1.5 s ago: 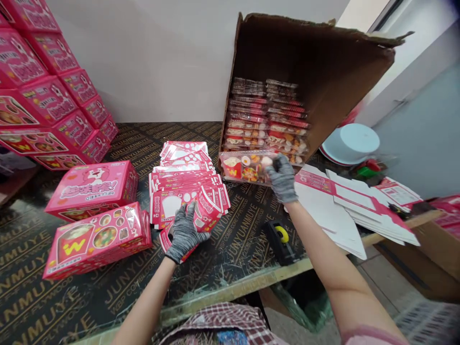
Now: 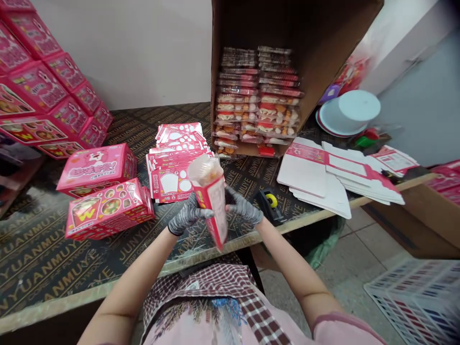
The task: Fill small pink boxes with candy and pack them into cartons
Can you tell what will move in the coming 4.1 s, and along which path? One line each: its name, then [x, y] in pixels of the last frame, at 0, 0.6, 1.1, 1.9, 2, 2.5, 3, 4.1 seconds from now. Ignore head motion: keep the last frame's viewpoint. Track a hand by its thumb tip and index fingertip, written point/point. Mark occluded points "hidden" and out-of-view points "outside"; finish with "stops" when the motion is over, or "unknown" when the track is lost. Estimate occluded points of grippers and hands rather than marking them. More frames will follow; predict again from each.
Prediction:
small pink candy box: [211, 203] [223, 204] [210, 212] [213, 211] [214, 211] [222, 209] [245, 209] [234, 208]
clear candy packet: [205, 172] [230, 187] [212, 203] hidden hidden hidden hidden hidden
left hand: [213, 211]/[214, 182] [211, 223]/[206, 211] [195, 201]/[197, 201] [206, 204]/[205, 202] [205, 207]/[206, 205] [212, 201]/[226, 189] [220, 208]/[240, 185] [218, 210]/[227, 200]
right hand: [228, 204]/[220, 185] [239, 185]/[229, 186] [228, 191]/[224, 183] [226, 193]/[225, 193] [227, 194]/[226, 195] [259, 204]/[260, 196] [279, 211]/[283, 214] [250, 218]/[234, 212]

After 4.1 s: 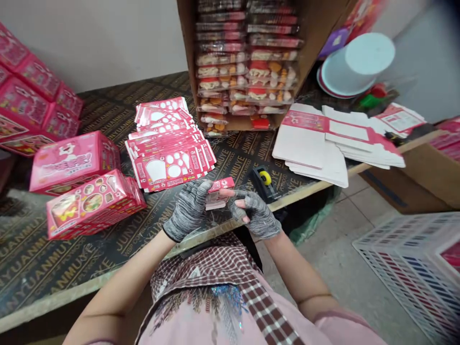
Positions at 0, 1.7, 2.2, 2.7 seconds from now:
small pink candy box: [218, 194] [207, 194] [202, 196] [207, 207]
left hand: [205, 195]/[214, 184] [188, 208]/[187, 198] unknown
right hand: [238, 202]/[222, 196] [225, 155]/[217, 161] [214, 164]/[201, 158] [218, 179]/[213, 190]

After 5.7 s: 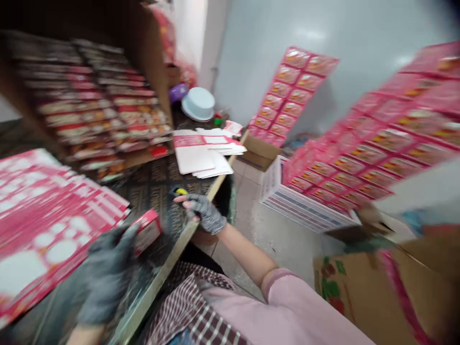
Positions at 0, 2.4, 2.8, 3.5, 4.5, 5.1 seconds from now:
small pink candy box: [40, 259] [40, 259] [40, 259] [106, 266] [99, 278] [83, 251]
clear candy packet: hidden hidden hidden hidden [147, 139] [132, 182]
right hand: [183, 205]/[174, 203] [102, 240]/[111, 224] unknown

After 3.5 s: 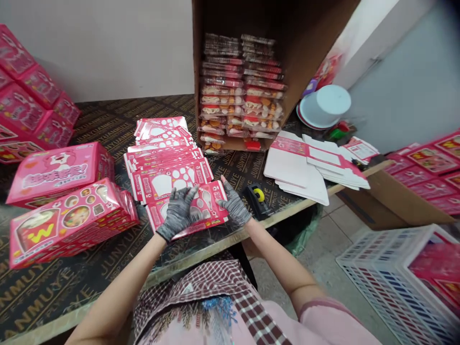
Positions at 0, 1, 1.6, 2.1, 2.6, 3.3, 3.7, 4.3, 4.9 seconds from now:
small pink candy box: [190, 210] [180, 214] [184, 191] [183, 194] [181, 203] [204, 198] [214, 203] [207, 207] [210, 211]
clear candy packet: hidden [253, 126] [232, 161] [230, 216] [238, 215] [202, 163] [218, 187] [207, 199] hidden
left hand: [200, 210]/[196, 189] [198, 221]/[191, 192] [200, 204]/[184, 173] [189, 212]/[200, 189] [191, 216]/[207, 198] [194, 208]/[188, 185] [203, 222]/[199, 211] [191, 200]/[190, 197] [198, 204]/[197, 201]
right hand: [213, 202]/[216, 178] [235, 136]/[234, 128] [254, 159]/[255, 144] [228, 220]/[224, 212] [244, 214]/[230, 193] [211, 207]/[212, 202] unknown

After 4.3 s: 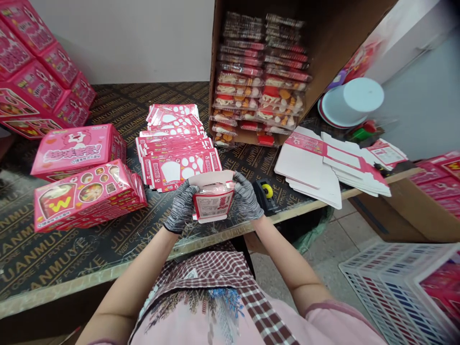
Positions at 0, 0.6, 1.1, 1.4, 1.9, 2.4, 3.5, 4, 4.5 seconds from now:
small pink candy box: [213, 196] [216, 201] [221, 202] [223, 202] [224, 201] [228, 202] [221, 195] [216, 201] [215, 204]
left hand: [199, 187]/[198, 185] [205, 192]/[204, 189] [217, 194]/[228, 185] [215, 195]/[226, 187] [216, 194]/[224, 185] [215, 198]/[224, 188] [195, 195]/[180, 170] unknown
right hand: [232, 181]/[229, 171] [231, 183]/[228, 183] [274, 192]/[273, 187] [275, 205]/[277, 206] [278, 214]/[279, 217] [267, 209]/[253, 205] [248, 199]/[222, 199] [234, 173]/[230, 168] unknown

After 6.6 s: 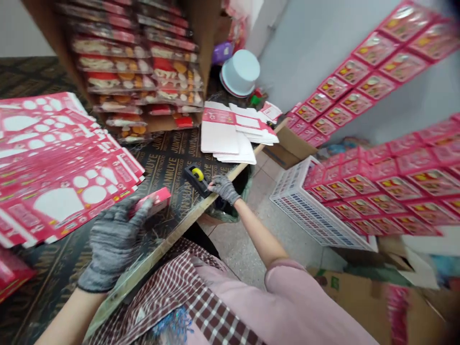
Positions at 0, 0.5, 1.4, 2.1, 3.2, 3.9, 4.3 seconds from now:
small pink candy box: [152, 206] [156, 201] [158, 208] [144, 225] outside stops
small pink candy box: [75, 196] [75, 196] [75, 196] [75, 196] [75, 196] [115, 206] [111, 204]
left hand: [141, 219]/[156, 199] [135, 207]/[144, 189] [151, 214]/[156, 201] [152, 217]/[153, 202] unknown
right hand: [208, 188]/[210, 188] [214, 191]/[215, 192] [176, 205]/[161, 213] unknown

